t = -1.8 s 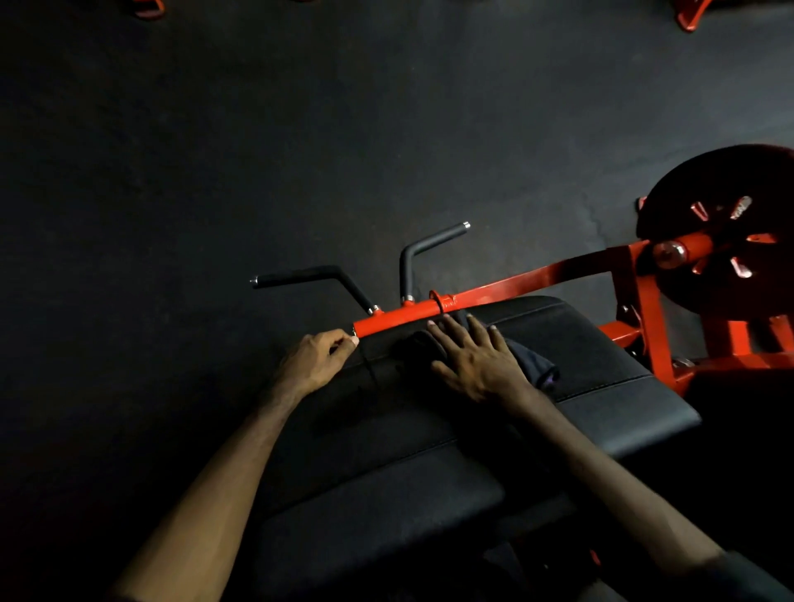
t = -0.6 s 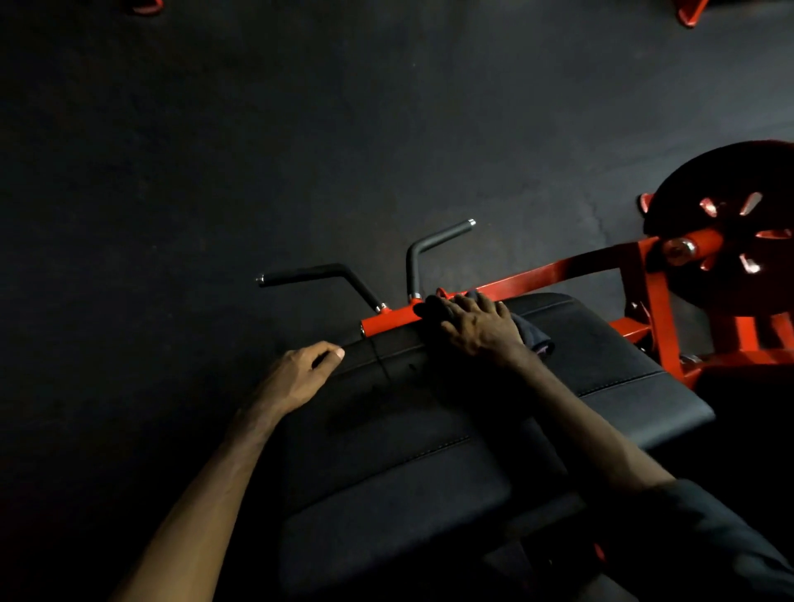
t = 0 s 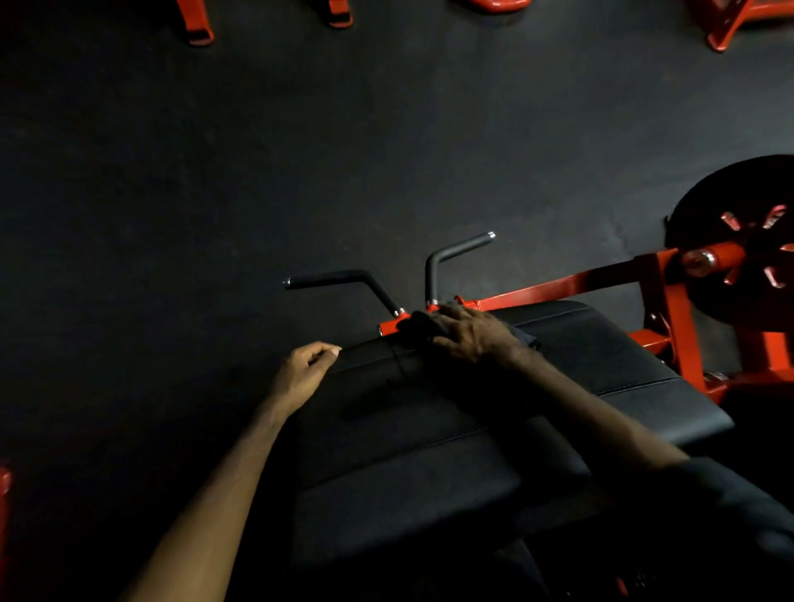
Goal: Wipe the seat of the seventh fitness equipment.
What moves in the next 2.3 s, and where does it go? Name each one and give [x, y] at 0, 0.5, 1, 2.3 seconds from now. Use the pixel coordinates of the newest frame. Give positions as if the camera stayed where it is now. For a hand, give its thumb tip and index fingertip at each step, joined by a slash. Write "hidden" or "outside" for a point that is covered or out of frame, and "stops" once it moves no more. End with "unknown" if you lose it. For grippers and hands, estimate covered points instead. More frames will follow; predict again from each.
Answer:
dark towel with purple patch: [465, 330] [434, 344] [403, 357] [419, 383]
left hand: [331, 353]/[340, 353] [315, 361]/[325, 355] stops

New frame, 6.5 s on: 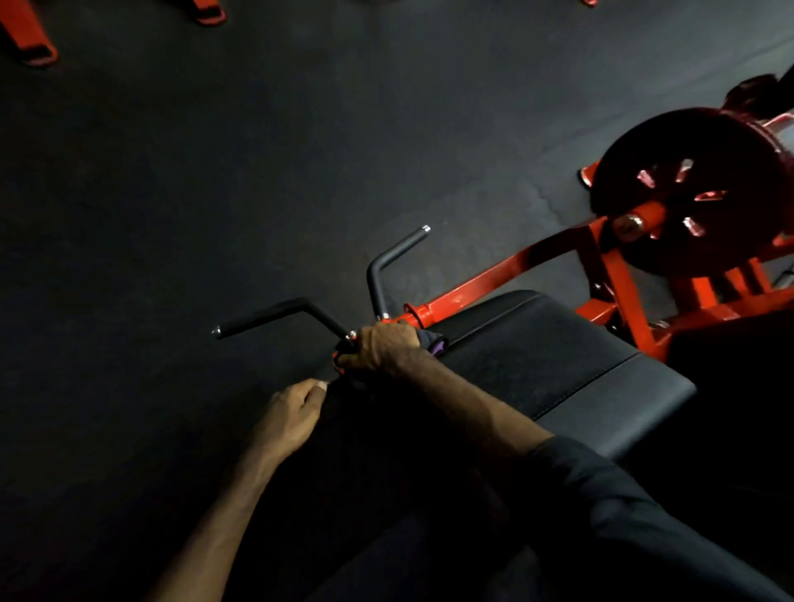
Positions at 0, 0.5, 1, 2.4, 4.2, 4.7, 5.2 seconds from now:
dark towel with purple patch: hidden hidden [593, 321] [581, 473] hidden hidden outside
left hand: [318, 385]/[326, 390] [372, 359]/[372, 364] [411, 342]/[408, 348] [338, 397]/[348, 375] unknown

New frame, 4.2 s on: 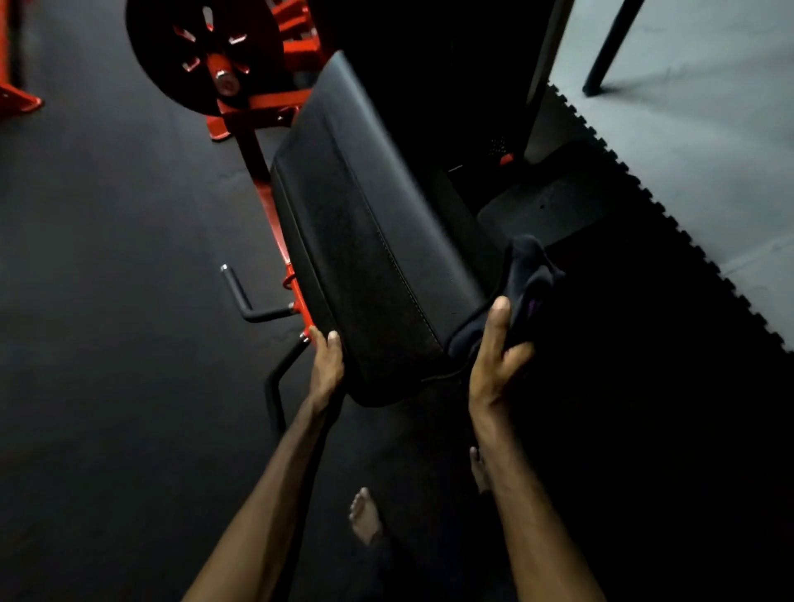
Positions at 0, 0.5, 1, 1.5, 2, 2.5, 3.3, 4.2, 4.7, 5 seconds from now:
dark towel with purple patch: hidden hidden [488, 303] [469, 231] [578, 182] [577, 190] [573, 181] [565, 176] [551, 186] [550, 199]

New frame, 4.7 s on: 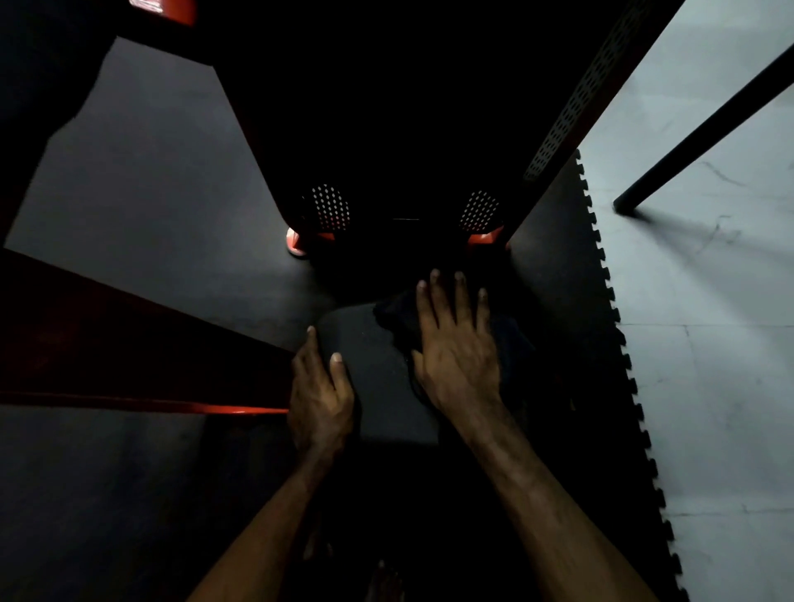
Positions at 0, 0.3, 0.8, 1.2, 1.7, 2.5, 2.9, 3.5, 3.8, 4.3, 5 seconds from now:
dark towel with purple patch: [447, 335] [435, 357] [425, 374] [429, 384] [421, 369] [359, 332] [375, 412] [379, 409] [458, 439] [490, 428] [522, 362]
left hand: [334, 357]/[310, 333] [334, 357]/[311, 332] [333, 357]/[311, 332] [329, 358]/[310, 331] [326, 360]/[309, 330] [309, 370]/[310, 363] [295, 430]/[308, 420] [300, 424]/[319, 418] [310, 413]/[304, 404] [316, 360]/[306, 359] [319, 353]/[306, 351]
right hand: [415, 361]/[436, 297] [397, 372]/[416, 304] [389, 391]/[391, 319] [399, 421]/[393, 346] [394, 416]/[382, 342] [312, 366]/[307, 314] [340, 457]/[304, 420] [340, 449]/[301, 417] [464, 464]/[413, 426] [482, 465]/[442, 416] [522, 318]/[544, 301]

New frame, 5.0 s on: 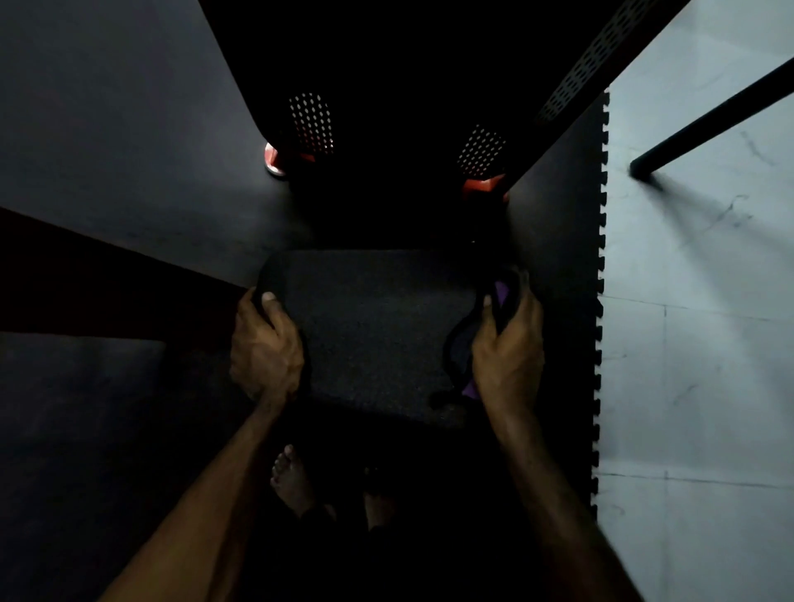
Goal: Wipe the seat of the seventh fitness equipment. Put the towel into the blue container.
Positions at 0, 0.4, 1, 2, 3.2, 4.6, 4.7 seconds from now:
dark towel with purple patch: [478, 338] [469, 289] [289, 249] [326, 362] [479, 369] hidden hidden
left hand: [264, 297]/[253, 292] [264, 297]/[254, 291] [259, 301]/[248, 286] [230, 354]/[238, 329] [400, 408]/[373, 352] unknown
right hand: [486, 292]/[516, 275] [434, 258]/[465, 283] [275, 258]/[288, 244] [293, 429]/[274, 405] [487, 396]/[500, 340] unknown

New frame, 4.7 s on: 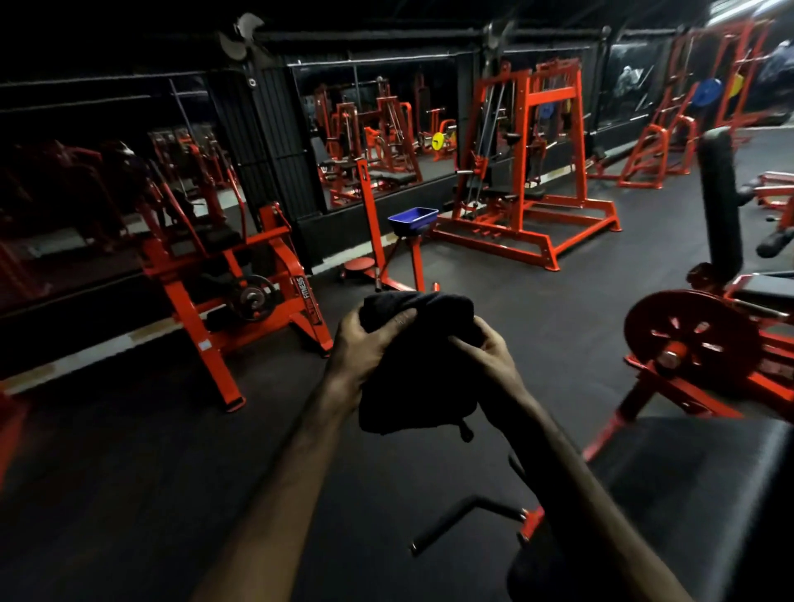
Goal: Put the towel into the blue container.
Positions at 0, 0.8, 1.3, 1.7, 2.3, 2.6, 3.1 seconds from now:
dark towel with purple patch: [418, 362] [374, 231] [386, 206] [395, 187] [402, 173] [405, 181] [414, 215]
left hand: [413, 313]/[401, 306] [368, 229]/[368, 226] [379, 205]/[380, 200] [389, 182]/[390, 179] [390, 169]/[389, 169] [396, 180]/[394, 180] [405, 214]/[403, 214]
right hand: [442, 339]/[447, 323] [386, 215]/[388, 213] [396, 190]/[398, 194] [407, 177]/[408, 177] [412, 165]/[413, 165] [416, 174]/[417, 176] [422, 211]/[423, 214]

